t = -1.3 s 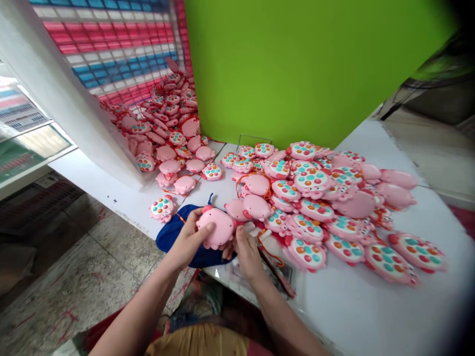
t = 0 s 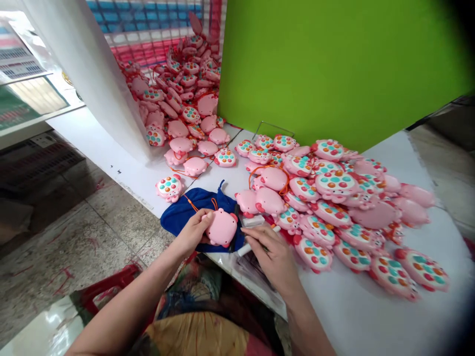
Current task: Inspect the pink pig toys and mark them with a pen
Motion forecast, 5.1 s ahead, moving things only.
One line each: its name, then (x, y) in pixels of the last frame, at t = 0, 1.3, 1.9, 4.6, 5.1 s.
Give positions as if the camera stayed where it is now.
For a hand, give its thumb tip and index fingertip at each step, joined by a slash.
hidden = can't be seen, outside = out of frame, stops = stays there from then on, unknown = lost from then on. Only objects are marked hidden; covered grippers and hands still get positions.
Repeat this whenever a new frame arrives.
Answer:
pink pig toy: (222, 227) (223, 230) (223, 230) (317, 155) (317, 155)
pink pig toy: (169, 187) (169, 187) (169, 187) (233, 225) (236, 207)
slim red-handled tool: (261, 247) (252, 234) (257, 230) hidden hidden
left hand: (215, 213)/(217, 217) (219, 215)/(218, 218) (219, 215)/(219, 216) (238, 231)/(225, 197) (245, 235)/(233, 183)
right hand: (252, 237)/(242, 230) (238, 229)/(230, 228) (249, 228)/(244, 219) (235, 237)/(249, 203) (240, 219)/(235, 204)

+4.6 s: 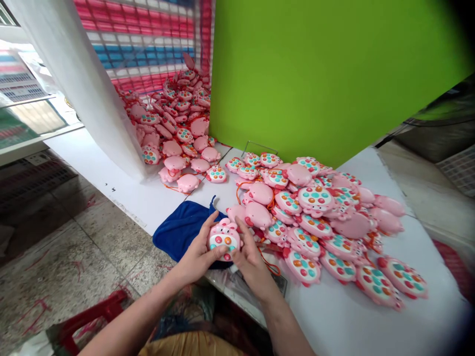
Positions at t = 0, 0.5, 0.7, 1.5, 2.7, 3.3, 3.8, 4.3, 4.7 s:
pink pig toy: (223, 240) (226, 225) (227, 223) (291, 169) (334, 181) stops
pink pig toy: (189, 183) (189, 183) (189, 183) (189, 178) (247, 203) (238, 203) (235, 203) (237, 207) (215, 219)
left hand: (227, 246)/(216, 213) (233, 249)/(222, 199) (236, 221)/(225, 202) (200, 187)/(197, 176) (240, 200)/(241, 187) (245, 209)/(231, 183) (241, 199)/(231, 206) (235, 193)/(235, 202) (218, 215)/(213, 212)
right hand: (226, 252)/(239, 218) (230, 234)/(226, 219) (235, 225)/(221, 235) (299, 170)/(283, 176) unknown

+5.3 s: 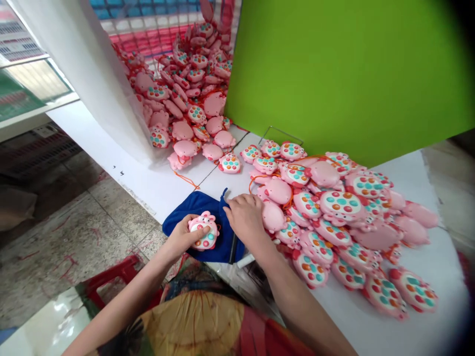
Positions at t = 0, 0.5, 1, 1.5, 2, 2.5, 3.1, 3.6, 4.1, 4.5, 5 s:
pink pig toy: (203, 231) (206, 233) (205, 233) (205, 235) (206, 234) (207, 234) (207, 241) (207, 242) (217, 195) (243, 186) (243, 186)
pink pig toy: (230, 163) (230, 163) (230, 163) (230, 163) (230, 163) (230, 163) (230, 163) (230, 163) (230, 163) (231, 163) (212, 186)
blue cloth: (199, 220) (193, 216) (193, 214) (195, 215) (196, 213) (194, 217) (197, 234) stops
left hand: (211, 228)/(203, 221) (211, 232)/(206, 225) (213, 231)/(205, 231) (213, 230)/(206, 225) (212, 231)/(205, 225) (212, 239)/(207, 225) (208, 251)/(207, 233) (207, 252)/(207, 234) (224, 204)/(218, 188) (236, 172)/(239, 162) (219, 199)/(216, 190)
right hand: (226, 208)/(227, 206) (220, 215)/(217, 212) (215, 224)/(203, 216) (216, 226)/(207, 217) (219, 229)/(207, 221) (225, 219)/(219, 210) (214, 230)/(212, 230) (213, 229)/(213, 232) (215, 230)/(214, 232) (206, 231)/(200, 232) (223, 217)/(220, 200)

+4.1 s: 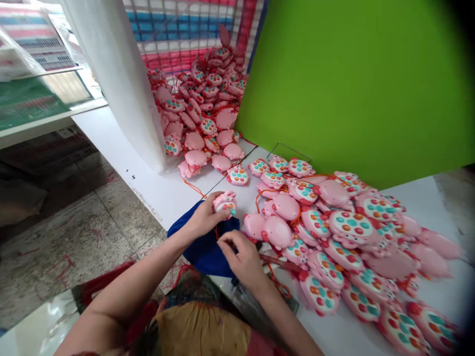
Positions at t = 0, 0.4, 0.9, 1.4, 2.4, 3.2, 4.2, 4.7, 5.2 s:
pink pig toy: (225, 205) (251, 199) stops
pink pig toy: (237, 175) (241, 174) (223, 196) (224, 227) (223, 240) (224, 239) (216, 236) (227, 250) (231, 251)
left hand: (232, 214)/(227, 198) (244, 184)/(248, 174) (227, 209)/(224, 200) (226, 236)/(219, 209) (227, 249)/(223, 226) (225, 249)/(223, 230) (223, 245)/(213, 225) (234, 258)/(224, 237) (239, 258)/(228, 239)
right hand: (222, 241)/(221, 243) (212, 241)/(206, 241) (231, 228)/(228, 210) (236, 224)/(229, 214) (239, 231)/(223, 221) (237, 231)/(222, 231) (245, 234)/(242, 222) (268, 251)/(261, 246) (268, 253)/(270, 254)

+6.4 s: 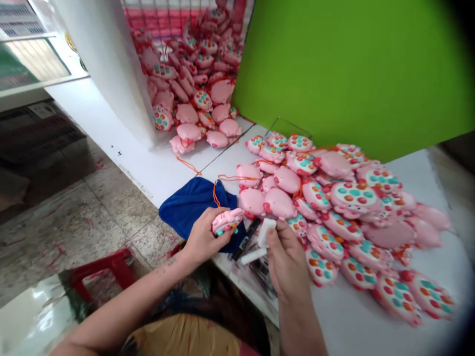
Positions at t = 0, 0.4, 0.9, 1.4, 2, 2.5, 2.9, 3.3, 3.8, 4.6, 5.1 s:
pink pig toy: (226, 222) (225, 218) (222, 216) (222, 218) (222, 216) (222, 215) (221, 214) (220, 215) (218, 216) (222, 219) (222, 219)
small white eraser: (266, 232) (248, 223) (230, 216) (230, 212) (230, 207) (236, 212) (235, 213) (240, 209) (223, 210) (230, 211) (251, 212)
left hand: (231, 228)/(230, 210) (229, 226)/(227, 209) (229, 225)/(226, 208) (230, 224)/(225, 209) (229, 224)/(224, 209) (229, 222)/(223, 208) (229, 222)/(219, 199) (227, 220)/(222, 202) (225, 224)/(225, 206) stops
right hand: (268, 228)/(264, 223) (249, 218)/(246, 211) (229, 213)/(229, 208) (228, 209)/(229, 209) (228, 208)/(229, 208) (235, 202)/(233, 203) (238, 203)/(236, 203) (240, 204)/(238, 201) (224, 209)/(224, 207) (230, 210)/(231, 210) (253, 218)/(253, 208)

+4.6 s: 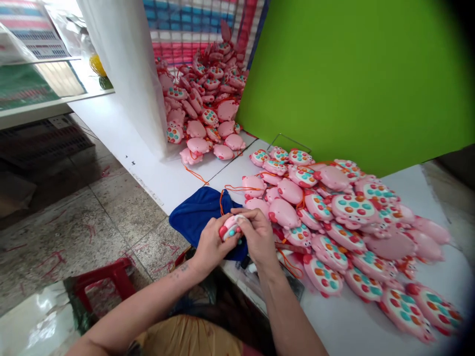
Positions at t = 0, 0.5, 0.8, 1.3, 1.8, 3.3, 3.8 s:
pink pig toy: (231, 227) (231, 227) (226, 222) (220, 215) (231, 224) stops
small white eraser: (239, 220) (258, 220) (251, 230) (248, 228) (248, 228) hidden hidden
slim red-handled tool: (288, 247) (288, 247) (288, 247) (288, 247) (274, 237) (259, 225) (259, 226)
left hand: (237, 234)/(234, 217) (237, 233)/(232, 216) (230, 224)/(222, 211) (223, 215)/(216, 204) (235, 228)/(228, 212) (234, 232)/(234, 212) (235, 233)/(234, 212)
right hand: (239, 219)/(240, 219) (261, 226)/(260, 217) (267, 236)/(267, 220) (286, 255)/(274, 247) (279, 242)/(270, 239) (244, 231)/(235, 223) (245, 229)/(236, 222)

